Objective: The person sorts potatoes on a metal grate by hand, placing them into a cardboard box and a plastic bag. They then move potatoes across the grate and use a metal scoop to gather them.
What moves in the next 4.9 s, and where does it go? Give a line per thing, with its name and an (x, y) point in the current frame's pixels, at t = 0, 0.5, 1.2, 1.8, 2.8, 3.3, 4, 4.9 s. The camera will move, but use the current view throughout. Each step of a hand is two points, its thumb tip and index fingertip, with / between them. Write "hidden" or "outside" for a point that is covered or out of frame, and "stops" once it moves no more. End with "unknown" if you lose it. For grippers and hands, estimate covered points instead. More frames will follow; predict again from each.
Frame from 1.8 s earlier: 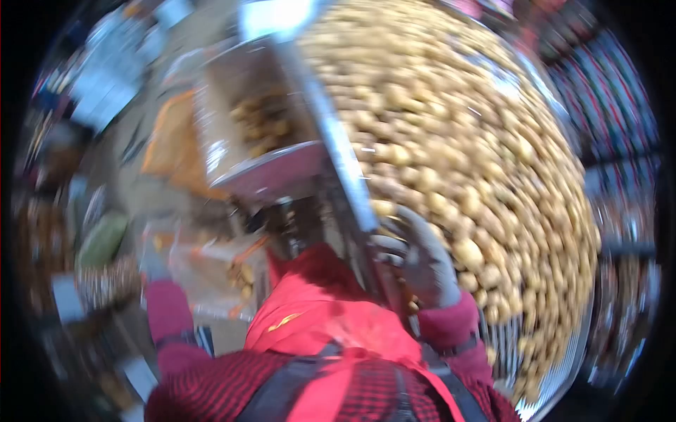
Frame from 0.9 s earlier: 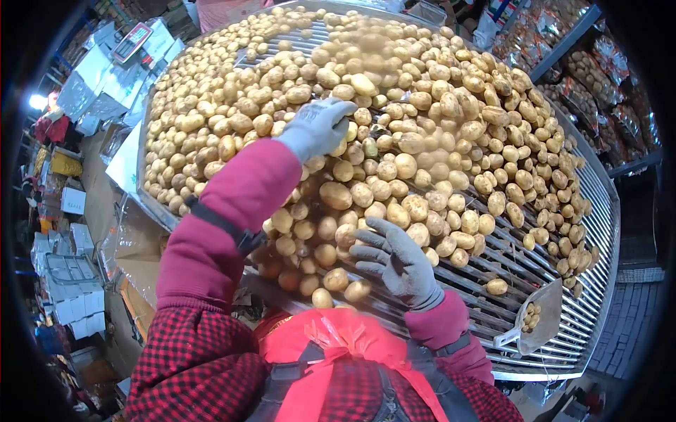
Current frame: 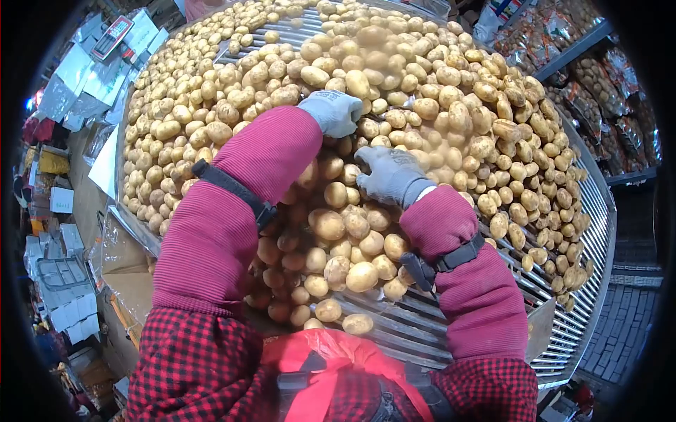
long yellow potato: hidden hidden hidden (263, 238) (149, 345) (193, 409) (206, 396) (149, 333)
blemished yellow potato: hidden hidden (395, 160) (269, 285) (172, 352) (207, 407) (220, 396) (162, 336)
left hand: (350, 128)/(351, 119) (339, 144)/(335, 134) (328, 180)/(329, 159) (258, 253)/(279, 212) (158, 360)/(155, 342) (195, 410)/(194, 405) (208, 397)/(208, 392) (150, 335)/(151, 332)
right hand: (361, 178)/(363, 160) (361, 186)/(369, 168) (409, 172)/(396, 147) (262, 218)/(245, 191) (278, 262)/(260, 231) (264, 284)/(248, 242) (280, 267)/(257, 234) (274, 236)/(266, 209)

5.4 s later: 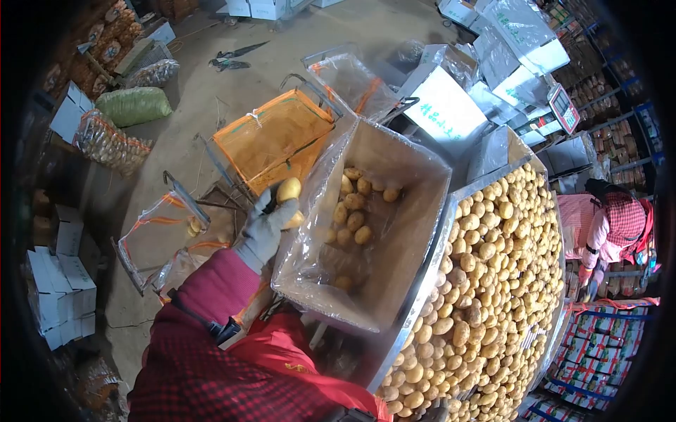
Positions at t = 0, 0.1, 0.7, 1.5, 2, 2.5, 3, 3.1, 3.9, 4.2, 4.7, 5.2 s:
long yellow potato: (288, 190) (293, 192) (323, 216) (281, 175) (258, 109) (268, 134) (285, 156) (283, 165) hidden hidden hidden hidden
blemished yellow potato: (293, 219) (297, 221) (302, 228) (288, 204) (265, 131) (276, 153) (286, 179) (285, 187) hidden hidden hidden hidden
left hand: (291, 203)/(289, 187) (298, 204)/(294, 188) (326, 227)/(319, 196) (280, 181)/(287, 174) (265, 114)/(258, 106) (266, 138)/(278, 141) (278, 162)/(289, 160) (277, 171)/(287, 167) (199, 307)/(191, 282) (214, 302)/(208, 274) (293, 312)/(296, 289) (295, 306)/(297, 288)
right hand: (444, 404)/(444, 391) (444, 401)/(443, 389) (444, 385)/(441, 375) (449, 397)/(445, 386) (449, 400)/(445, 389) (448, 404)/(444, 393) (450, 408)/(444, 394) (450, 409)/(445, 394) (449, 409)/(449, 392) (446, 413)/(445, 398) (435, 420)/(435, 407) outside/(436, 416)

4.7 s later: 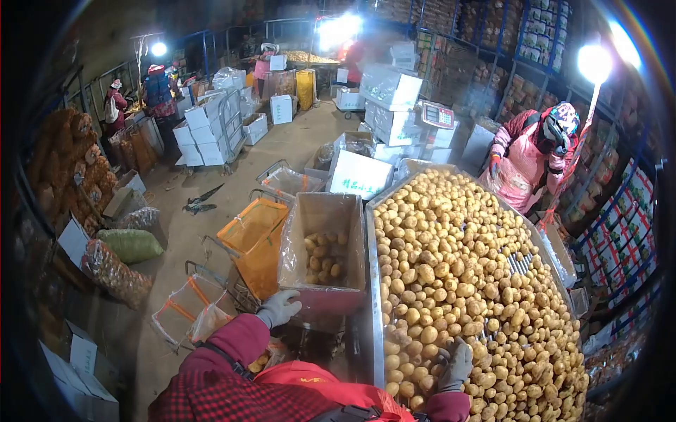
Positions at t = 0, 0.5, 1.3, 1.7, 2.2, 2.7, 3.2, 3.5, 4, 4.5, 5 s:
round yellow potato: hidden hidden hidden hidden hidden (510, 310) (499, 351) (499, 350) (508, 350) (505, 350) (500, 349)
left hand: (298, 305)/(296, 294) (300, 308)/(298, 298) (398, 293)/(404, 282) (509, 326)/(522, 320) (511, 300)/(520, 295) (507, 318)/(523, 310) (487, 345)/(506, 335) (470, 338)/(486, 335) (551, 312)/(557, 302) (522, 290)/(524, 286) (516, 321)/(526, 318)
right hand: (465, 344)/(458, 339) (462, 341)/(458, 336) (478, 353)/(477, 344) (487, 343)/(486, 340) (494, 346)/(493, 338) (506, 350)/(508, 344) (503, 351)/(505, 340) (500, 349)/(507, 340) (506, 349)/(514, 339) (498, 347)/(509, 339) (516, 341)/(512, 330)

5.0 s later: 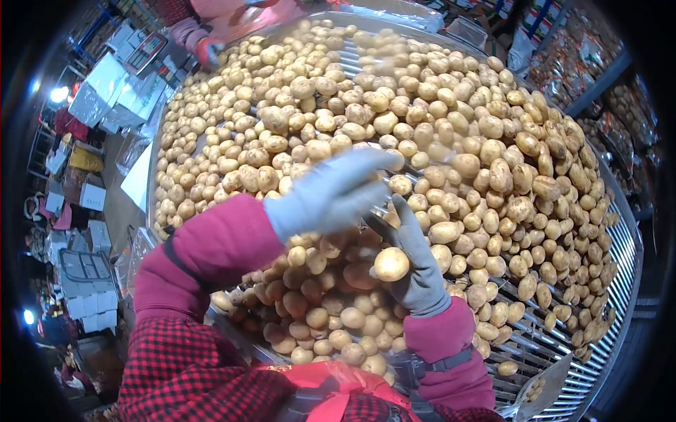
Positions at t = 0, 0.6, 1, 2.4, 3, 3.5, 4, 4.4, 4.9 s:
round yellow potato: (392, 264) (414, 263) (412, 264) (412, 264) (412, 263) (460, 268) (446, 264) (427, 249) (404, 250)
large brown-spotted potato: hidden (413, 226) (412, 226) (414, 226) (426, 224) (482, 230) (464, 226) (452, 217) (428, 215)
pale oval potato: hidden hidden hidden hidden (364, 190) (441, 227) (427, 226) (414, 219) (392, 218)
left hand: (379, 192)/(395, 162) (343, 134)/(347, 111) (264, 121)/(259, 110) (387, 126)/(384, 113) (373, 199)/(372, 165) (503, 146)/(507, 120) (447, 176)/(447, 155) (336, 174)/(342, 152) (404, 269)/(404, 228)
right hand: (410, 232)/(392, 199) (419, 246)/(427, 204) (415, 235)/(410, 207) (439, 219)/(394, 216) (460, 224)/(403, 204) (507, 238)/(470, 206) (500, 228)/(444, 201) (489, 222)/(430, 198) (412, 238)/(415, 207)

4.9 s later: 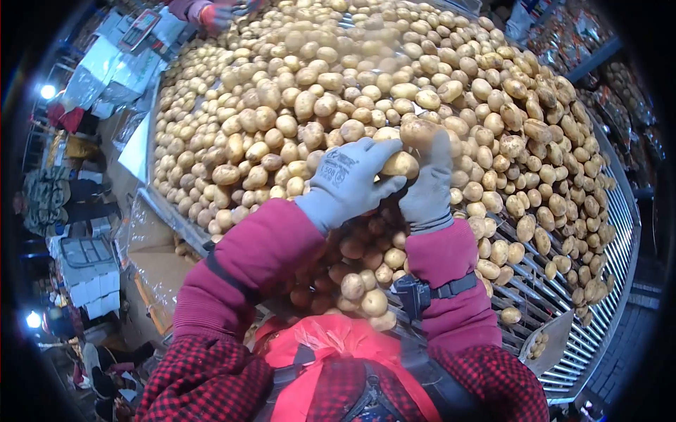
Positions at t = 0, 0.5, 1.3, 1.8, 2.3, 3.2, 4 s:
round yellow potato: (399, 166) (311, 171) hidden hidden hidden hidden hidden
large brown-spotted potato: (420, 134) (405, 147) (231, 330) (198, 381) hidden hidden hidden
pale oval potato: (387, 137) (365, 165) (234, 351) (213, 382) hidden hidden hidden
smooth yellow potato: hidden hidden hidden hidden (251, 314) (188, 293) hidden
left hand: (401, 183)/(398, 143) (310, 176)/(300, 161) (257, 351)/(209, 328) (198, 382)/(198, 377) (176, 347)/(166, 345) (182, 282)/(188, 265) (190, 248)/(172, 235)
right hand: (406, 153)/(409, 130) (418, 166)/(393, 132) (246, 333)/(239, 332) (244, 354)/(237, 342) (255, 335)/(247, 322) (278, 299)/(272, 288) (318, 268)/(310, 245)

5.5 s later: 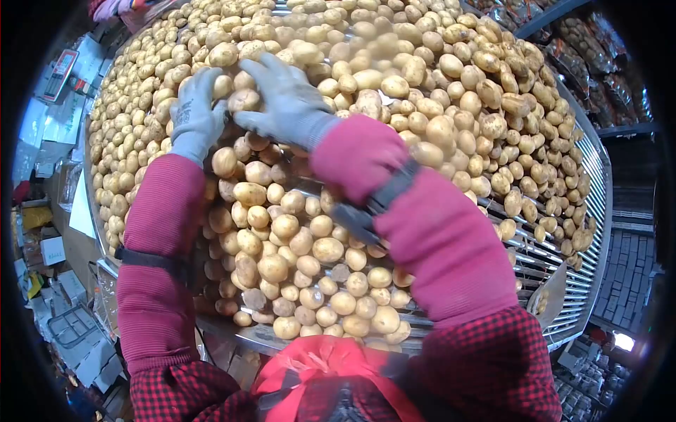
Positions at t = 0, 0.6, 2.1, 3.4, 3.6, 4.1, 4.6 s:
left hand: (223, 98)/(221, 71) (325, 108)/(342, 91) (264, 70)/(269, 55) (307, 194)/(319, 148) (254, 117)/(256, 97) (234, 47)/(229, 26) (299, 142)/(305, 98)
right hand: (247, 118)/(257, 68) (409, 178)/(414, 142) (400, 157)/(413, 128) (414, 167)/(371, 149) (405, 163)/(363, 151) (406, 163)/(364, 149) (406, 172)/(367, 146)

